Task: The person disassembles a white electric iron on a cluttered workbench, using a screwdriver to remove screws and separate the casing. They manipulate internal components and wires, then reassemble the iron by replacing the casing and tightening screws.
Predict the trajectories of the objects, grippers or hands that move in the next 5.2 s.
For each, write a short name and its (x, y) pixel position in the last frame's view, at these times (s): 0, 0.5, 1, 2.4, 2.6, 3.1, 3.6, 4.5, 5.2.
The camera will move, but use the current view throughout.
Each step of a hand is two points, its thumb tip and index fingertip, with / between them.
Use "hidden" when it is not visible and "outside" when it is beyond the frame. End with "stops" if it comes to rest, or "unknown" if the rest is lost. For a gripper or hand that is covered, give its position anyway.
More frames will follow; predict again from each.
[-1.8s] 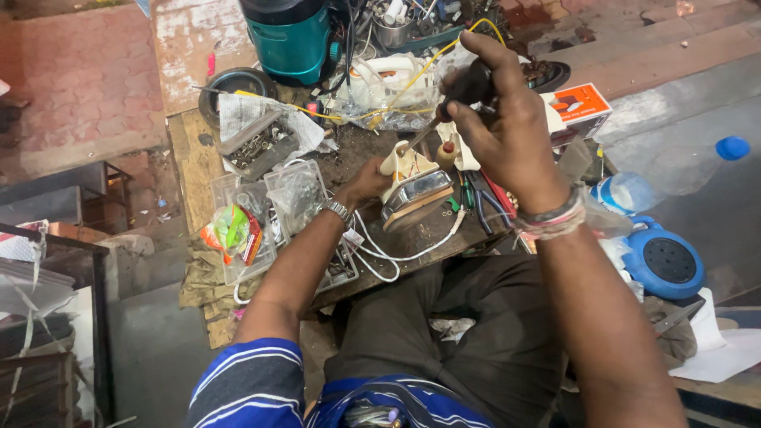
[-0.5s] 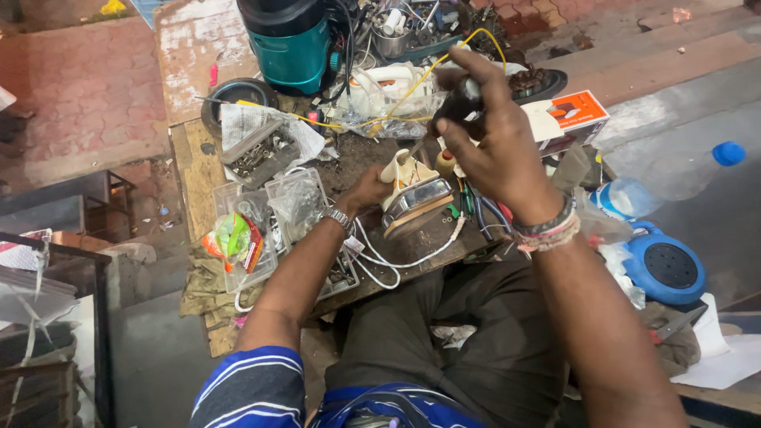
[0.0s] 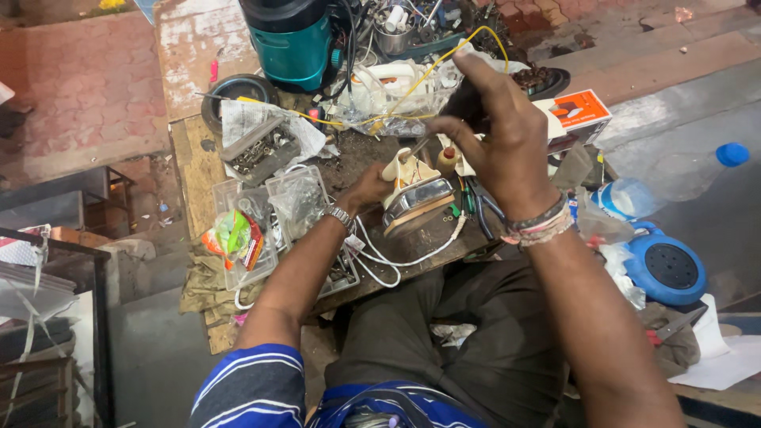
black-handled screwdriver: (452, 115) (450, 113) (450, 109) (451, 112) (452, 110) (453, 110) (444, 111) (444, 106) (487, 129)
right hand: (433, 122)/(461, 57) (440, 127)/(457, 63) (442, 124)/(459, 56) (440, 127)/(461, 49) (437, 118)/(454, 49) (436, 119)/(449, 56) (424, 125)/(434, 56) (422, 111)/(444, 40) (489, 124)/(539, 66)

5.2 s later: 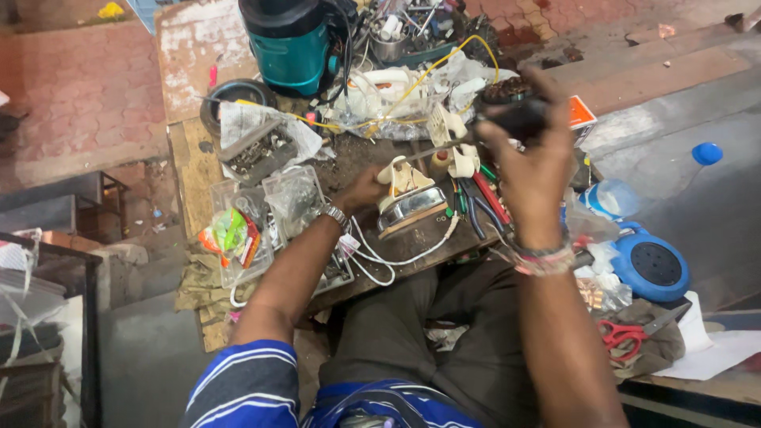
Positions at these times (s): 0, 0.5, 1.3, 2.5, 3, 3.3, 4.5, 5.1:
white electric iron with chrome base: (409, 199) (399, 216) (391, 195) (390, 189) (390, 189) (390, 189) (389, 197) (385, 193)
black-handled screwdriver: (482, 132) (553, 206) (495, 196) stops
left hand: (400, 188)/(406, 182) (396, 186)/(407, 181) (379, 164)/(397, 144) (360, 152)/(360, 147) (361, 154)/(360, 137) (364, 149)/(362, 138) (396, 177)/(395, 150) (399, 162)/(365, 148)
right hand: (484, 127)/(531, 72) (534, 198)/(569, 181) (492, 225)/(498, 213) (471, 222)/(470, 214) (465, 224)/(464, 218) (462, 222)/(463, 215) (392, 225)/(405, 193) (391, 224)/(406, 191)

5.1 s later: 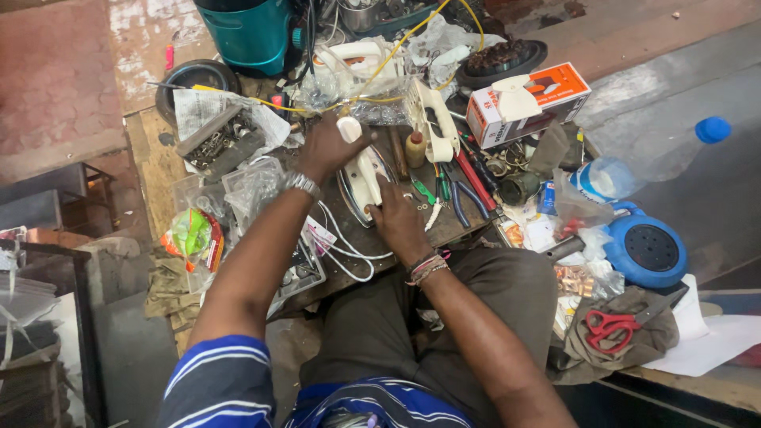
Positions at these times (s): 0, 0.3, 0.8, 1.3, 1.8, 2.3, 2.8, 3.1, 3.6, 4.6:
white electric iron with chrome base: (363, 174) (363, 173) (364, 165) (365, 175) (370, 166) (374, 162) (376, 175) stops
left hand: (374, 140)/(339, 125) (376, 155)/(343, 131) (369, 199)/(354, 169) (381, 204)/(351, 164) (378, 164)/(353, 138) (384, 154)/(375, 125) (380, 167)/(376, 149) (382, 156)/(385, 142) (384, 157)/(386, 141) (392, 166)/(393, 150)
right hand: (368, 208)/(380, 173) (368, 209)/(380, 174) (393, 204)/(398, 179) (484, 176)/(486, 168) (438, 194)/(441, 181) (407, 198)/(406, 181) (412, 202)/(416, 183) (398, 214)/(406, 174) (399, 211)/(400, 186) (400, 195)/(402, 185)

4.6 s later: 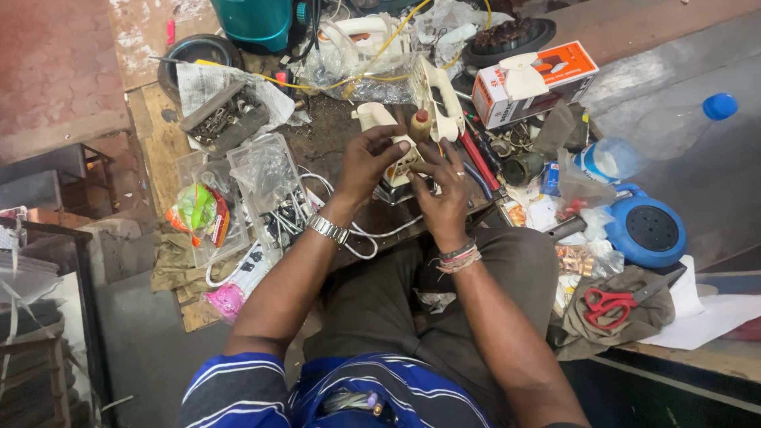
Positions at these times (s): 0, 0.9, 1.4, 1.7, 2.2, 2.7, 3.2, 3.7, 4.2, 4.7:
white electric iron with chrome base: (391, 155) (392, 155) (391, 155) (390, 155) (386, 152) (385, 150) (385, 150) (381, 149) (371, 147) (366, 150)
left hand: (405, 148)/(405, 132) (403, 146)/(403, 130) (401, 143)/(401, 128) (402, 145)/(402, 130) (397, 139)/(397, 122) (384, 131)/(386, 118) (383, 133)/(384, 116) (383, 140)/(381, 122) (380, 161)/(381, 142) (373, 185)/(379, 163)
right hand: (413, 177)/(415, 167) (427, 183)/(398, 163) (429, 177)/(420, 161) (422, 173)/(423, 165) (401, 182)/(404, 161) (447, 160)/(449, 161) (450, 160)/(452, 160) (456, 158)/(457, 155) (489, 146)/(490, 142) (453, 195)/(451, 189)

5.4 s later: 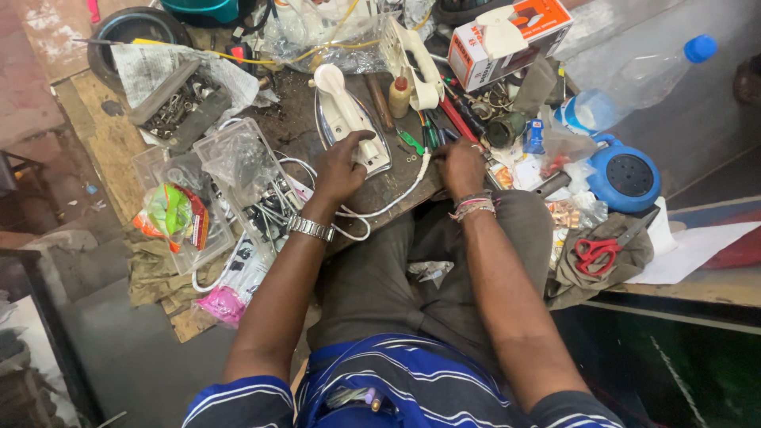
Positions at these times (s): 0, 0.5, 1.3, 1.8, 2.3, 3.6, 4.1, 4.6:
left hand: (358, 167)/(369, 133) (356, 164)/(371, 134) (342, 143)/(340, 132) (337, 132)/(338, 129) (339, 132)/(340, 132) (335, 135)/(333, 138) (333, 132)/(330, 133) (359, 147)/(361, 153)
right hand: (437, 162)/(437, 154) (439, 159)/(435, 154) (434, 159)/(433, 148) (440, 151)/(442, 146) (434, 151)/(442, 148) (439, 138)/(436, 128) (434, 140)/(432, 131) (399, 158)/(399, 150)

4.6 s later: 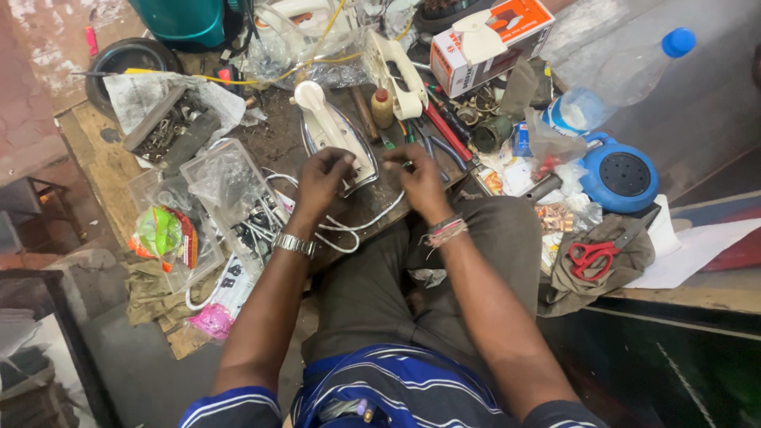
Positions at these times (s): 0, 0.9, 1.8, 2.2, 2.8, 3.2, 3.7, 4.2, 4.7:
left hand: (348, 157)/(351, 162) (313, 149)/(318, 154) (312, 161)/(316, 164) (309, 159)/(312, 157) (196, 152)/(202, 154) (216, 161)/(220, 162) (286, 174)/(288, 173) (326, 184)/(330, 180) (330, 186)/(333, 185)
right hand: (388, 167)/(388, 158) (436, 142)/(440, 137) (468, 137)/(471, 128) (459, 137)/(461, 125) (376, 244)/(375, 234) (380, 235)/(380, 228) (380, 232)/(382, 225) (435, 150)/(435, 146) (449, 126)/(450, 116)

